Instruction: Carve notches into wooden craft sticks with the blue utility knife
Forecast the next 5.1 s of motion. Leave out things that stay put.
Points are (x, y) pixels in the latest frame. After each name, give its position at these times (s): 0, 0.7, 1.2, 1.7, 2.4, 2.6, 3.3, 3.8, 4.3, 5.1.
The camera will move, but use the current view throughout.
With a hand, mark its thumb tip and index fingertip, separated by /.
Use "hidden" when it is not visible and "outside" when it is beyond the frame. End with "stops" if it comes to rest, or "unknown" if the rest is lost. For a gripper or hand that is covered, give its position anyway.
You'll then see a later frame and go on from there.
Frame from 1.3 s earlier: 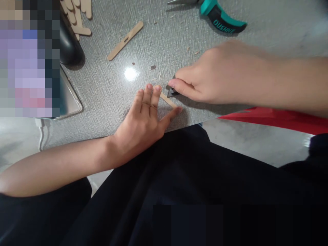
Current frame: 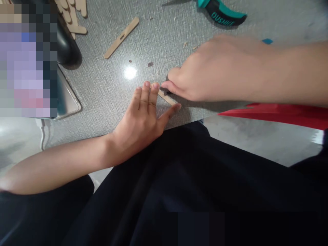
blue utility knife: (168, 91) (168, 92) (169, 92) (169, 91) (169, 92) (170, 94) (170, 93) (170, 86) (185, 82) (203, 54)
wooden craft stick: (164, 96) (163, 96) (163, 96) (164, 96) (164, 96) (164, 96) (163, 96) (162, 96) (157, 102) (154, 105)
left hand: (160, 123)/(176, 94) (161, 125)/(178, 98) (163, 125)/(178, 95) (161, 124)/(183, 99) (155, 119)/(182, 100) (154, 118)/(181, 99) (153, 117)/(181, 95) (154, 116)/(176, 91) (161, 124)/(159, 105) (144, 95)/(140, 105)
right hand: (160, 85)/(178, 87) (160, 85)/(177, 92) (168, 85)/(182, 86) (168, 84)/(193, 87) (165, 89)/(200, 81) (166, 91)/(198, 80) (167, 87)/(199, 81) (167, 84)/(195, 80) (164, 96)/(180, 82) (167, 65)/(198, 62)

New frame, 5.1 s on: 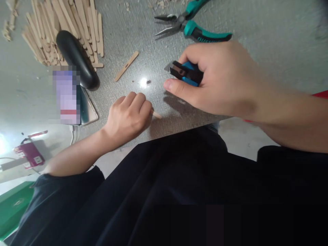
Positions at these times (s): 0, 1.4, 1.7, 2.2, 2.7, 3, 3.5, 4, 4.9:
blue utility knife: (189, 73) (178, 84) (182, 75) (178, 105) (176, 105) (173, 104) (174, 101) (167, 102) (171, 91)
wooden craft stick: (155, 113) (157, 103) (158, 109) (161, 107) stops
left hand: (145, 106)/(143, 114) (144, 111)/(150, 110) (162, 127)/(156, 121) (166, 131)/(158, 114) (155, 127)/(158, 123) (155, 127)/(156, 126) (160, 127)/(156, 128) (156, 128)/(156, 127) (150, 120)/(154, 127)
right hand: (161, 83)/(186, 80) (166, 97)/(184, 91) (167, 89)/(184, 87) (172, 109)/(181, 112) (172, 108)/(176, 110) (173, 111)/(177, 109) (186, 122)/(190, 108) (172, 106)/(179, 108) (168, 97)/(179, 103)

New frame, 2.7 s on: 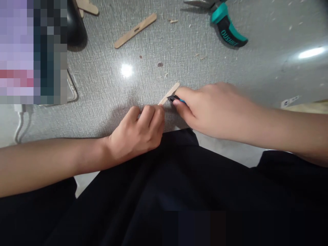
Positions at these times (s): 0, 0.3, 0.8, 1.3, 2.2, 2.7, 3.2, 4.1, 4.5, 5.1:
blue utility knife: (177, 100) (173, 98) (173, 95) (171, 94) (178, 82) (181, 95) (186, 94) (172, 93) (172, 92) (194, 66)
wooden craft stick: (165, 99) (165, 99) (164, 99) (165, 99) (167, 97) (167, 98) (164, 96) (165, 95) (166, 96) (163, 54)
left hand: (155, 121)/(156, 117) (155, 121)/(153, 120) (160, 122)/(153, 122) (153, 122)/(152, 122) (152, 112)/(152, 121) (165, 118)/(167, 107) (164, 136)/(180, 101) (175, 136)/(176, 104) (169, 134)/(173, 109) (158, 86)/(149, 75)
right hand: (174, 103)/(175, 105) (174, 106)/(175, 105) (180, 119)/(190, 106) (172, 100)/(190, 103) (174, 89)/(181, 98) (177, 100)/(194, 106) (176, 98)/(185, 106) (184, 104)/(182, 108) (190, 100)/(193, 108) (174, 63)/(188, 80)

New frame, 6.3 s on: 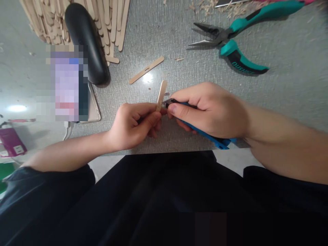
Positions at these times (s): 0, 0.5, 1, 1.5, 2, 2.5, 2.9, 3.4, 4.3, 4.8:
blue utility knife: (194, 120) (193, 121) (192, 120) (182, 101) (184, 100) (187, 140) (213, 80) (175, 98) (171, 108) (169, 106)
wooden craft stick: (160, 101) (160, 100) (159, 97) (164, 94) (166, 99) (159, 97) (161, 93) (157, 91) (159, 105) (159, 105)
left hand: (161, 115)/(160, 125) (168, 114)/(161, 123) (170, 109)/(158, 123) (165, 109)/(164, 121) (175, 113)/(162, 120) (173, 109)/(156, 117) (162, 104)/(155, 114) (157, 100)/(152, 110) (155, 109)/(151, 114) (155, 109)/(152, 115)
right hand: (166, 107)/(185, 126) (164, 107)/(182, 124) (165, 106)/(177, 122) (163, 99)/(165, 104) (164, 107)/(167, 112) (162, 141)/(165, 150) (181, 90)/(188, 85) (162, 107)/(170, 101) (167, 108)/(181, 106) (166, 110)/(181, 102)

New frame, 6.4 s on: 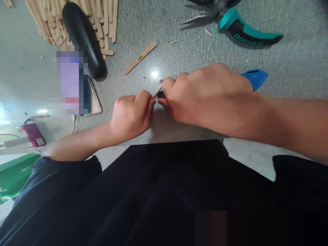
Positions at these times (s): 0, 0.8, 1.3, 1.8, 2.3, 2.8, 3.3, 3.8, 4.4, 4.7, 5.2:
blue utility knife: (162, 94) (168, 92) (165, 92) (165, 93) (167, 93) (165, 93) (162, 95) (157, 92) (155, 88) (155, 87) (167, 94)
wooden craft stick: (155, 94) (153, 86) (154, 91) (155, 91) (155, 93) (155, 93) (155, 92) (154, 87) (154, 84) (154, 83) (151, 82)
left hand: (153, 101)/(148, 107) (144, 90)/(141, 100) (147, 94)/(143, 104) (149, 95)/(145, 104) (151, 95)/(145, 105) (152, 95)/(144, 106) (151, 100)/(146, 106) (146, 98)/(143, 104) (148, 99)/(145, 105) (148, 96)/(144, 104) (147, 86)/(141, 94)
right hand: (166, 95)/(172, 95) (164, 96)/(175, 89) (159, 97)/(177, 91) (160, 97)/(175, 93) (161, 99)/(176, 92) (159, 98)/(175, 92) (160, 98)/(170, 94) (161, 93)/(163, 91) (161, 90)/(160, 84) (160, 91)/(162, 85) (163, 98)/(174, 90)

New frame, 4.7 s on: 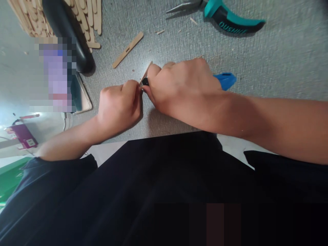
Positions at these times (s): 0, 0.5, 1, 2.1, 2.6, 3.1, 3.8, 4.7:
blue utility knife: (146, 82) (158, 88) (177, 70) (163, 91) (160, 94) (158, 95) (155, 89) (157, 90)
wooden craft stick: (143, 77) (141, 77) (148, 89) (149, 91) (149, 92) (149, 92) (148, 88) (147, 91)
left hand: (139, 90)/(135, 99) (137, 80)/(132, 89) (142, 93)/(141, 96) (140, 94)/(138, 102) (141, 93)/(137, 101) (143, 96)/(138, 101) (144, 92)/(137, 100) (141, 91)/(136, 103)
right hand: (151, 86)/(153, 80) (153, 92)/(165, 85) (159, 76)/(177, 78) (159, 95)/(171, 89) (157, 98)/(171, 94) (156, 98)/(168, 95) (154, 90)/(165, 92) (152, 93)/(166, 88)

